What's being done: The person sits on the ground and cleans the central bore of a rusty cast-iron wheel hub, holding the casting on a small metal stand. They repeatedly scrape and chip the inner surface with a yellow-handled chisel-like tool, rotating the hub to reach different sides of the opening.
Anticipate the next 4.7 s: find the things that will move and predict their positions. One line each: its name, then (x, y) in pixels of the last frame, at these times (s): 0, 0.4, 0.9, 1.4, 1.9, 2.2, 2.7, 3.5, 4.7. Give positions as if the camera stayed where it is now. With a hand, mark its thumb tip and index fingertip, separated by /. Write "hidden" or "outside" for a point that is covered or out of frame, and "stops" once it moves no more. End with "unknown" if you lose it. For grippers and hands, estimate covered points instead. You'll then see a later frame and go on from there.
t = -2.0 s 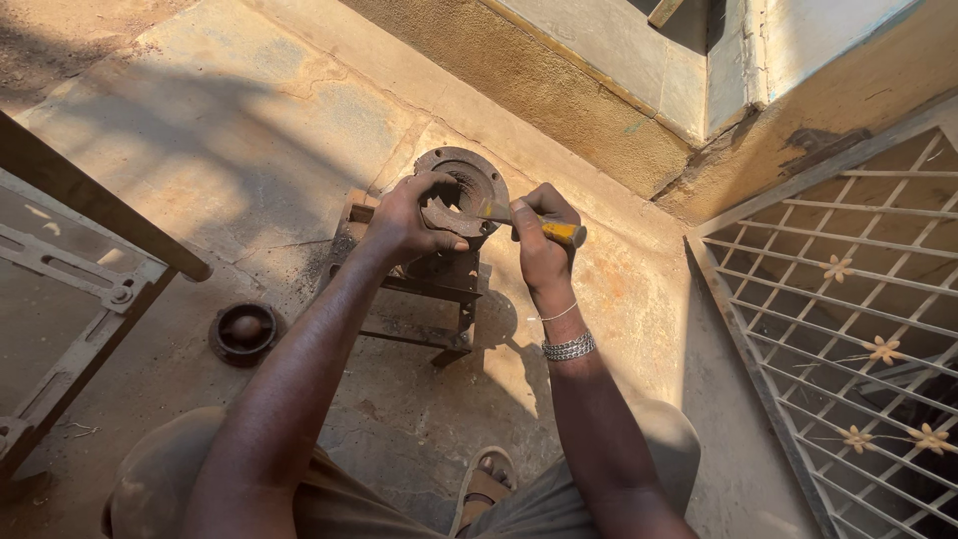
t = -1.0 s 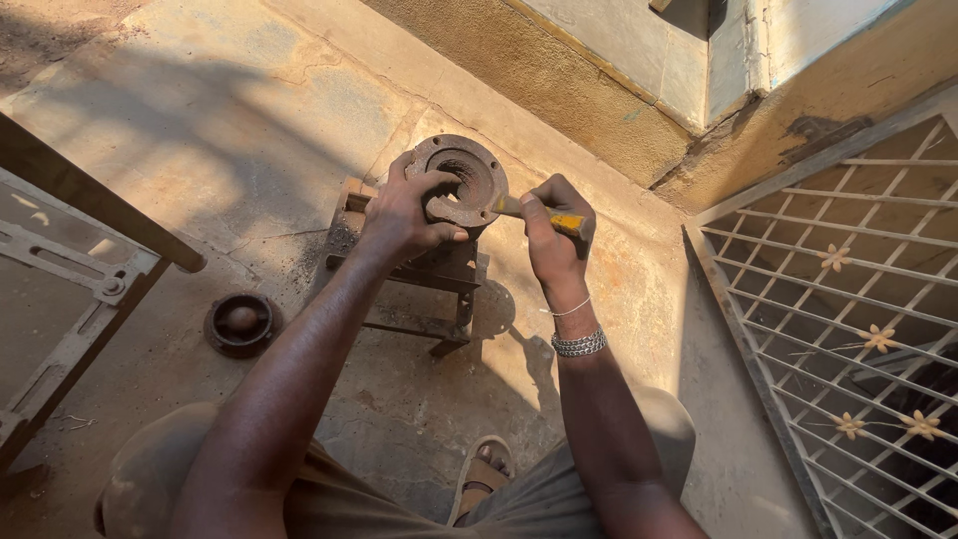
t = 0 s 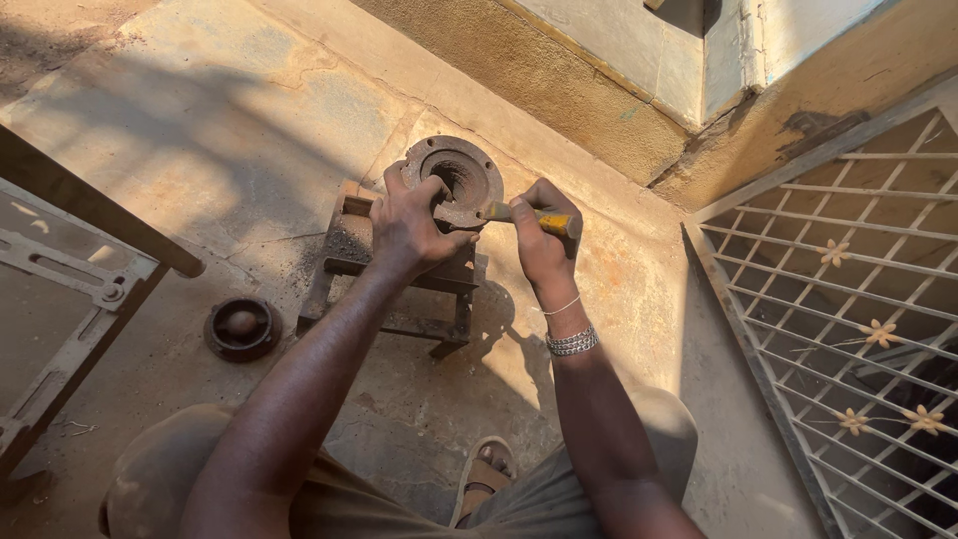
yellow-handled chisel: (530, 219) (521, 231) (516, 225) (519, 226) (535, 228) (517, 223) (536, 202) (535, 190) (533, 162)
right hand: (512, 201)/(518, 215) (507, 213)/(515, 222) (500, 205)/(508, 217) (503, 206)/(511, 218) (530, 201)/(529, 214) (502, 206)/(511, 220) (522, 183)/(530, 204) (503, 194)/(514, 191) (505, 163)/(509, 168)

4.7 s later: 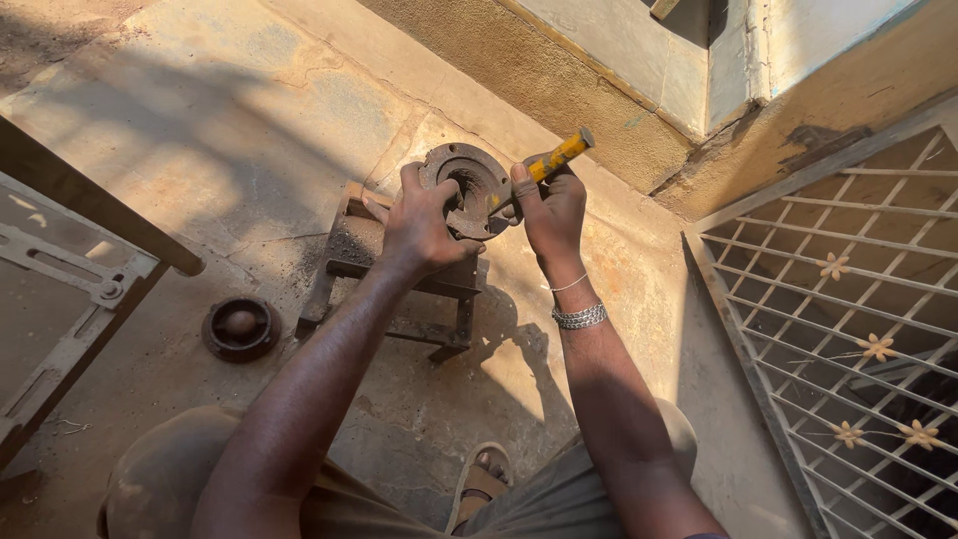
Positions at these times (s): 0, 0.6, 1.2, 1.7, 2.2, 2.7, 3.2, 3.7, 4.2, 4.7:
yellow-handled chisel: (539, 169) (539, 173) (542, 173) (535, 182) (531, 182) (527, 186) (527, 191) (550, 211) (541, 199) (533, 193)
right hand: (511, 169)/(514, 174) (515, 168)/(516, 178) (517, 179)/(525, 182) (505, 189)/(516, 190) (503, 195)/(512, 197) (497, 200)/(507, 198) (496, 204)/(508, 200) (533, 201)/(533, 197) (522, 194)/(521, 191) (514, 186)/(514, 188)

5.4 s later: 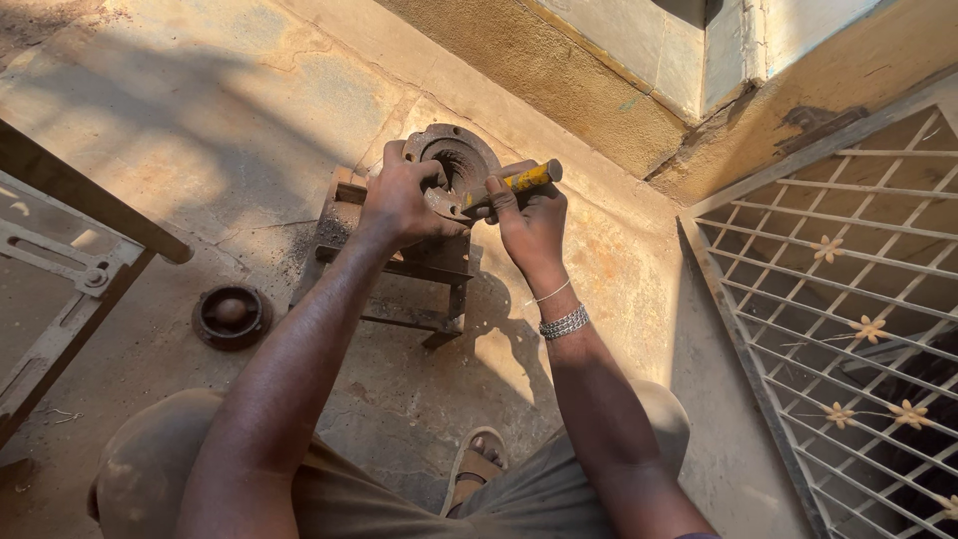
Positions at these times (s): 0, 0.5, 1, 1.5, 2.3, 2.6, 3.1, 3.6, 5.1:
yellow-handled chisel: (512, 184) (508, 188) (510, 164) (512, 159) (531, 161) (514, 167) (512, 167) (504, 170) (509, 164)
right hand: (491, 180)/(495, 182) (488, 185)/(495, 184) (487, 166)/(499, 170) (486, 162)/(503, 179) (513, 155)/(513, 156) (495, 159)/(501, 157) (489, 156)/(500, 157) (479, 166)/(500, 194) (484, 171)/(491, 168)

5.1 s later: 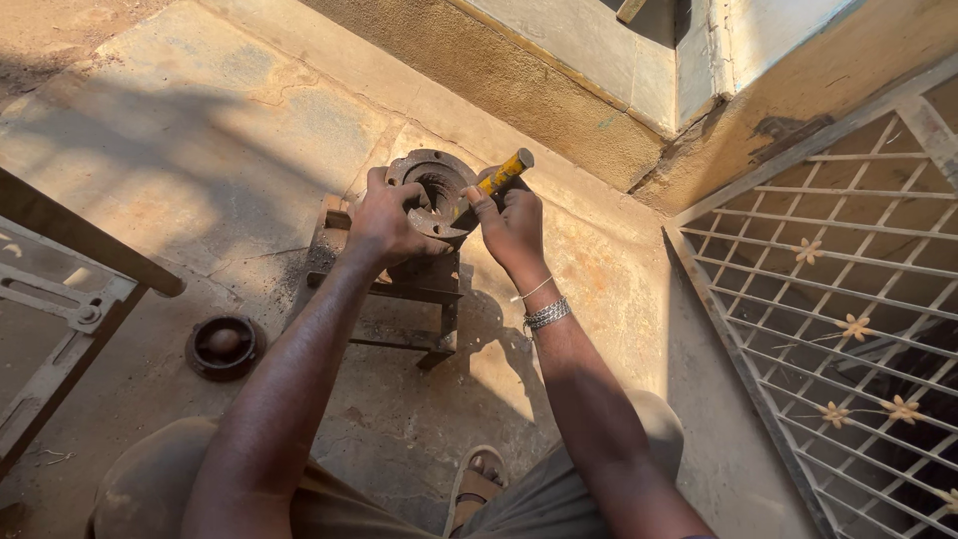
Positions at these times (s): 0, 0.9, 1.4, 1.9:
yellow-handled chisel: (494, 184) (518, 185) (506, 193) (512, 218)
right hand: (469, 192)/(477, 189) (499, 180)/(507, 169) (485, 190)/(494, 178) (494, 209)/(503, 202)

